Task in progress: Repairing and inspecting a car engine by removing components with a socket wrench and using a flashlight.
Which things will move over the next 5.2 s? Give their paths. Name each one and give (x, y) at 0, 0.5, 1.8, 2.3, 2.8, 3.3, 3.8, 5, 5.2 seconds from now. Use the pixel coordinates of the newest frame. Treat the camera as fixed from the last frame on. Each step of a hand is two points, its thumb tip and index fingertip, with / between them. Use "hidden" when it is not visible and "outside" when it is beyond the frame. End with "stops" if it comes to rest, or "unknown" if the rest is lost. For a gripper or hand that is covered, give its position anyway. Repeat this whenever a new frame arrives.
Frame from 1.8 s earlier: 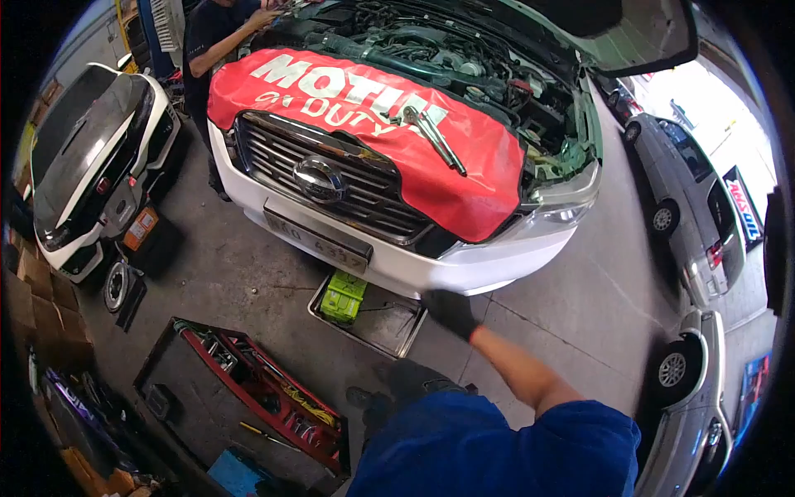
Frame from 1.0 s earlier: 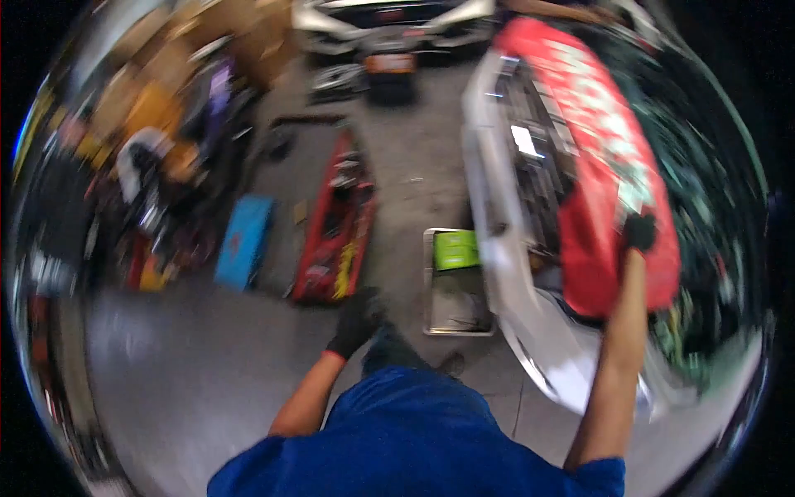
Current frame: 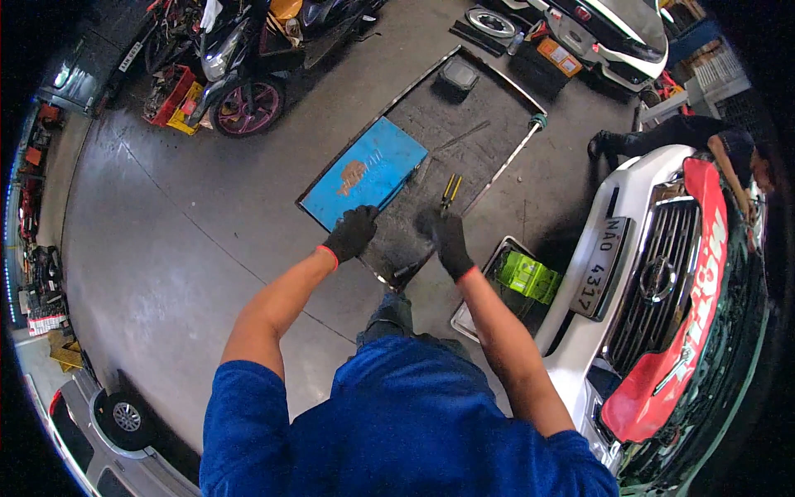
chrome ratchet wrench: (672, 373) (672, 373) (672, 373) (672, 373) (672, 373) (672, 373) (672, 373) (645, 422) (583, 427)
long extension bar with socket: hidden hidden (687, 385) (448, 256) (287, 256) hidden hidden hidden (408, 186)
left hand: (371, 228)/(370, 218) (404, 280)/(410, 266) (485, 297)/(498, 281) (407, 195)/(419, 191) (279, 221)/(293, 211) (407, 246)/(414, 228) (398, 268)/(410, 255) (414, 215)/(415, 194) (431, 210)/(447, 199)
right hand: (425, 211)/(417, 216) (422, 248)/(425, 244) (666, 389)/(668, 384) (456, 297)/(465, 291) (394, 245)/(401, 239) (457, 268)/(458, 261) (542, 324)/(546, 315) (657, 419)/(664, 420) (602, 421)/(615, 416)

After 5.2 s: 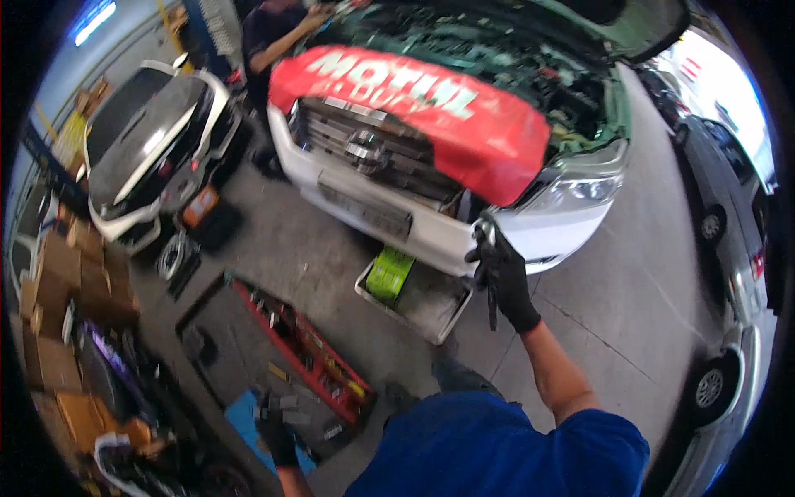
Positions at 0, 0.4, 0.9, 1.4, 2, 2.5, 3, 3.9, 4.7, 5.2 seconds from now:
chrome ratchet wrench: (489, 267) (495, 351) (641, 366) (643, 348) (621, 332) (691, 337) (676, 335) (607, 232) (486, 234) (419, 240)
long extension bar with socket: (263, 420) (441, 374) (595, 376) (641, 357) (656, 341) (667, 328) (646, 340) (579, 251) (444, 275) (381, 275)
left hand: (281, 407)/(274, 393) (427, 361)/(434, 342) (601, 369)/(600, 360) (613, 355)/(614, 348) (598, 347)/(594, 338) (602, 367)/(599, 363) (619, 346)/(613, 342) (572, 270)/(561, 263) (300, 391)/(268, 382) (336, 383)/(308, 377)
right hand: (483, 243)/(484, 217) (488, 357)/(493, 320) (636, 368)/(644, 346) (635, 348)/(646, 328) (611, 333)/(606, 324) (686, 326)/(683, 328) (664, 332)/(665, 332) (594, 234)/(588, 235) (476, 249)/(474, 247) (408, 252)/(411, 250)

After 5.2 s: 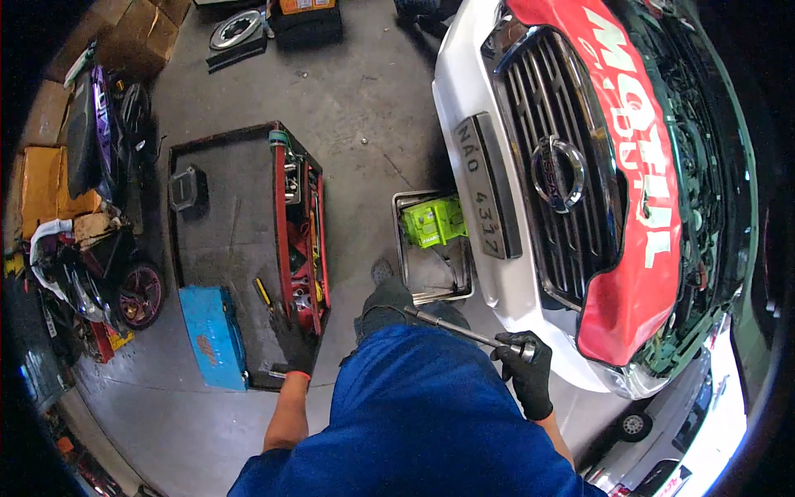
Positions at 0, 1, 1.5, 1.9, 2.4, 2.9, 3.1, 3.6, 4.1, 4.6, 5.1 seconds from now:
chrome ratchet wrench: (519, 355) (527, 353) (611, 369) (674, 351) (731, 299) (734, 156) (726, 149) (712, 155) (714, 159) (716, 156) (711, 162)
long extension bar with socket: (457, 331) (474, 323) (555, 367) (663, 330) (724, 278) (717, 145) (707, 144) (693, 147) stops
left hand: (315, 324)/(291, 303) (314, 322)/(292, 301) (506, 376)/(516, 346) (636, 320)/(659, 312) (715, 278)/(716, 268) (713, 140)/(715, 137) (708, 138)/(711, 137) (692, 138)/(696, 136) stops
right hand: (500, 349)/(502, 340) (508, 344)/(510, 337) (587, 378)/(590, 361) (663, 373)/(668, 344) (722, 318)/(730, 304) (734, 171)/(733, 159) (726, 163)/(726, 150) (713, 171)/(711, 162) (715, 172)/(713, 162) (717, 172)/(717, 159) (710, 178)/(711, 165)

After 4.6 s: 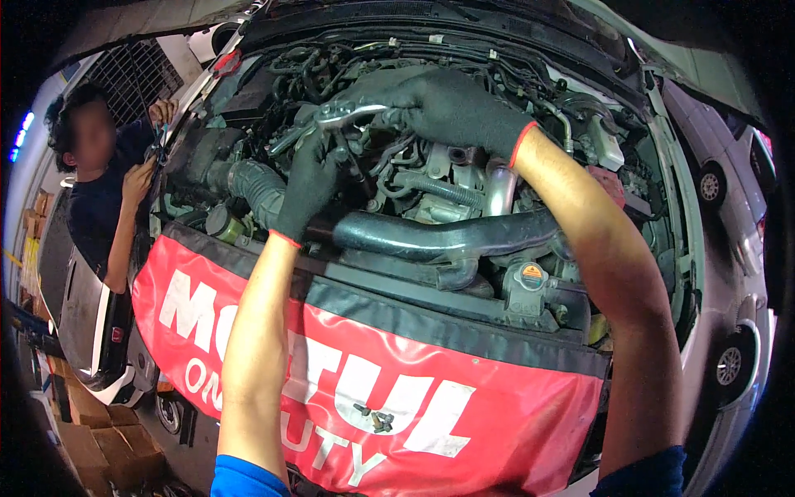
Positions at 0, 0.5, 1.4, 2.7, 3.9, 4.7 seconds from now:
chrome ratchet wrench: (363, 113) (380, 126) (368, 117) hidden (446, 435) (445, 438)
long extension bar with socket: (350, 159) (358, 168) (348, 164) (351, 134) (356, 146) (346, 141)
left hand: (340, 155)/(345, 135) (348, 156)/(350, 139) (327, 98)/(350, 96) (366, 156)/(364, 147) (380, 173)/(367, 172) (377, 186)/(371, 165)
right hand: (399, 117)/(373, 107) (413, 141)/(389, 123) (403, 133)/(393, 109) (349, 114)/(339, 109) (412, 453)/(393, 423) (337, 152)/(349, 140)

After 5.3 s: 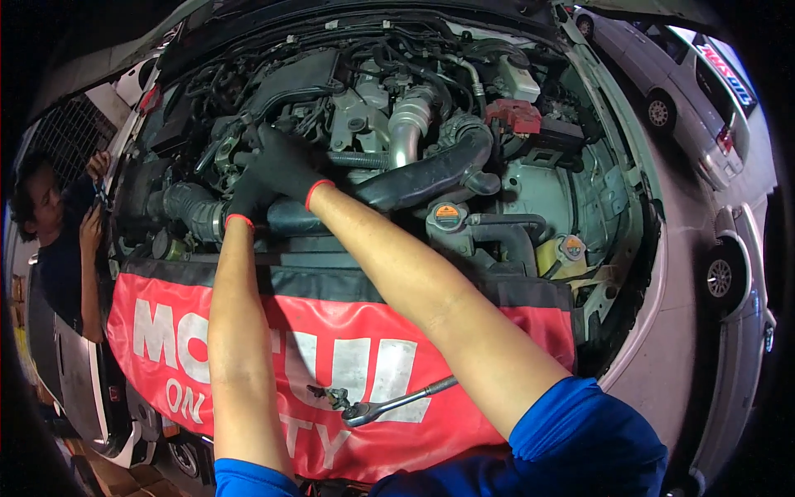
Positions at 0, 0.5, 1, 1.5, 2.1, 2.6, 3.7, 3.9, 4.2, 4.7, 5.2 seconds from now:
long extension bar with socket: (252, 137) (249, 140) (250, 140) (261, 147) (253, 144) (257, 143) (275, 111) (240, 73) (84, 342) (495, 364) (434, 310)
left hand: (284, 178)/(280, 165) (278, 179)/(276, 168) (279, 182)/(279, 169) (267, 184)/(269, 179) (279, 186)/(284, 170) (283, 186)/(286, 170) (286, 178)/(272, 167) (244, 169)/(234, 156) (230, 303)/(230, 284) (294, 371)/(302, 357) (308, 372)/(316, 362)
right hand: (248, 156)/(257, 141) (247, 160)/(264, 150) (245, 158)/(258, 152) (246, 159)/(261, 144) (257, 165)/(259, 153) (259, 163)/(264, 153) (256, 134)/(270, 133) (217, 121)/(227, 117) (82, 338)/(65, 306) (466, 380)/(440, 339) (450, 340)/(442, 314)

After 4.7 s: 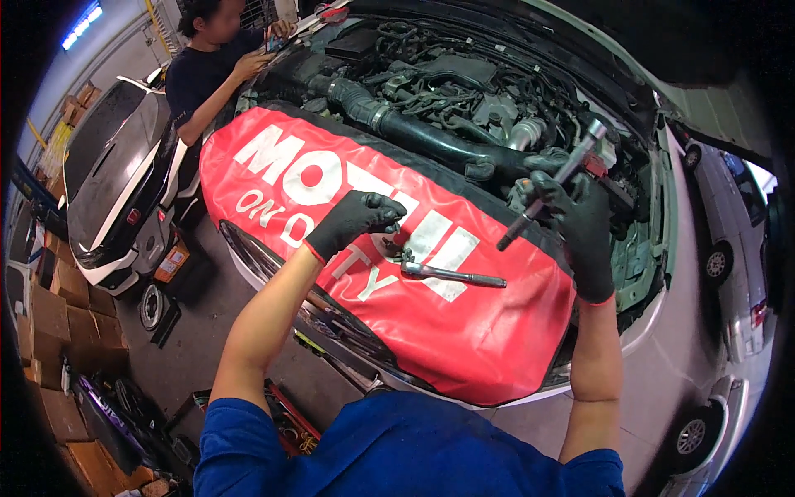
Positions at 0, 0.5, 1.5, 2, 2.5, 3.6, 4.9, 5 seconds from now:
long extension bar with socket: (551, 184) (509, 211) (463, 282) (463, 282) (463, 282) (463, 282) (435, 198) (383, 208)
black air intake pipe: (462, 148) (462, 148) (492, 148) (476, 152) (472, 145) (478, 152) (472, 156) (472, 156)
left hand: (394, 211)/(400, 212) (391, 229)/(398, 228) (436, 122)/(424, 119) (396, 114)/(396, 112) (394, 106)/(403, 106) (390, 106)/(400, 110) (389, 219)/(402, 201) (388, 213)/(392, 189)
right hand: (541, 176)/(532, 169) (513, 226)/(511, 217) (437, 162)/(451, 121) (420, 164)/(433, 130) (417, 142)/(423, 120) (545, 189)/(541, 185) (443, 213)/(434, 199) (409, 226)/(405, 210)

